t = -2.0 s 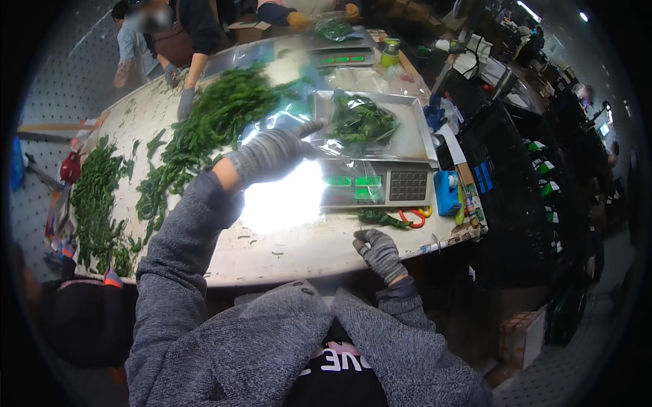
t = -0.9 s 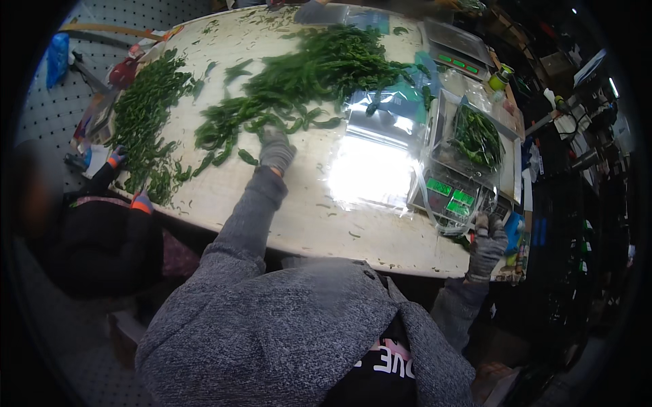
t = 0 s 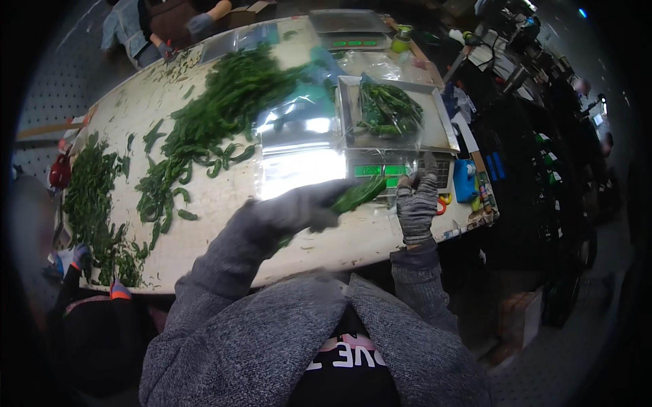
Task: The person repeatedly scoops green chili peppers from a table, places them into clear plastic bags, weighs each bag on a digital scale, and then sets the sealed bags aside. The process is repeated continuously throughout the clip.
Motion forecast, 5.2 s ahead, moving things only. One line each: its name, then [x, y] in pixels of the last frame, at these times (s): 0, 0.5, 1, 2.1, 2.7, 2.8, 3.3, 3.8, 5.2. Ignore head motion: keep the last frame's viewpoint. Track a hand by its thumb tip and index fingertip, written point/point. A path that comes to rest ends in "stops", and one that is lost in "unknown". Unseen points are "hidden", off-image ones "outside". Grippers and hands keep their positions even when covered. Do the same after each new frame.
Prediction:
clear plastic bag of green chili peppers: [389, 118] [392, 118] [394, 120] [382, 130] [383, 129] [380, 129] [388, 127] [389, 105] [370, 142]
handful of green chili peppers: [357, 195] [370, 118] hidden hidden hidden hidden hidden hidden hidden
thin adhesive backing strip: hidden hidden hidden hidden [381, 207] [446, 222] hidden hidden hidden
left hand: [333, 212]/[350, 173] [362, 148]/[366, 130] [295, 104]/[290, 107] [341, 199]/[339, 202] [333, 194]/[329, 194] [324, 191]/[322, 192] [332, 183]/[343, 177] [339, 35]/[346, 29] [341, 122]/[342, 101]
right hand: [402, 182]/[426, 157] [403, 205]/[411, 188] [410, 191]/[416, 179] [342, 213]/[348, 203] [402, 227]/[408, 223] [492, 261]/[492, 256] [431, 221]/[440, 212] [492, 80]/[482, 71] [414, 145]/[415, 145]

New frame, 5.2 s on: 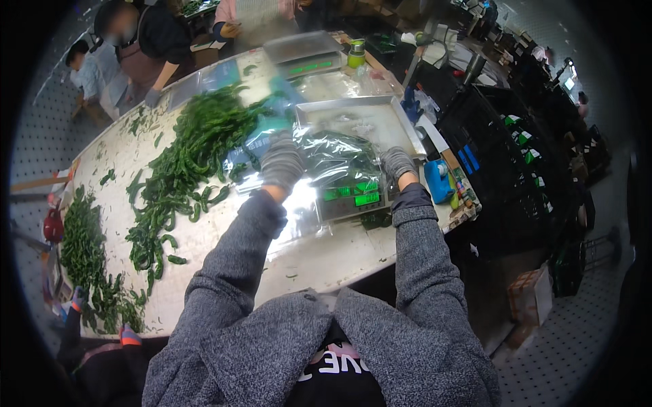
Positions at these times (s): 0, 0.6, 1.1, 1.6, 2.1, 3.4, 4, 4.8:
clear plastic bag of green chili peppers: [338, 163] [343, 159] [343, 168] [342, 182] [344, 210] [514, 187] [523, 209] hidden
left hand: [303, 151]/[301, 130] [343, 161]/[338, 136] [303, 194]/[306, 155] [290, 146]/[298, 138] [311, 239]/[320, 202] [484, 228]/[488, 190] [437, 225]/[438, 214] [292, 219]/[277, 208]
right hand: [383, 158]/[385, 157] [356, 146]/[362, 127] [383, 190]/[388, 161] [396, 144]/[390, 146] [401, 214]/[373, 201] [551, 212]/[546, 195] [533, 205]/[536, 209] [537, 142]/[532, 137]

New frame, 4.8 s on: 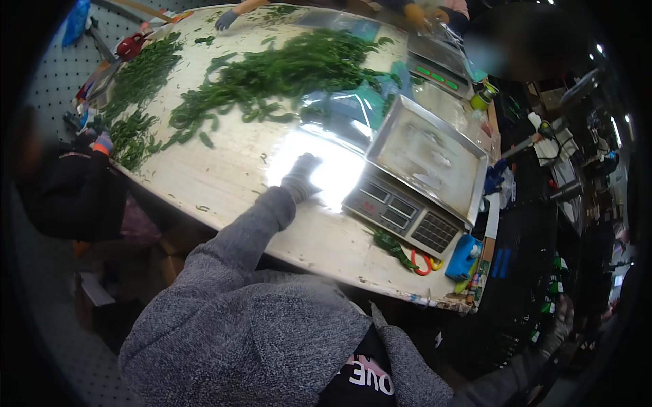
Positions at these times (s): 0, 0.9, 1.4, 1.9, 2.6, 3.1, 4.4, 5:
empty clear plastic bag with green label: [331, 148] [320, 132] [313, 153] [314, 156] [309, 153] [309, 153] [285, 172] [287, 183]
left hand: [326, 182]/[322, 163] [298, 159]/[299, 155] [308, 195]/[306, 195] [287, 132]/[284, 128] [294, 77]/[283, 77] [236, 86]/[241, 75] [300, 211]/[303, 190] [299, 233]/[299, 196]
right hand: [564, 304]/[564, 295] [297, 193]/[310, 180] [316, 202]/[315, 208] [325, 231]/[326, 232] [332, 239]/[330, 240] [337, 230]/[336, 232] [309, 205]/[311, 199] [300, 222]/[301, 210]

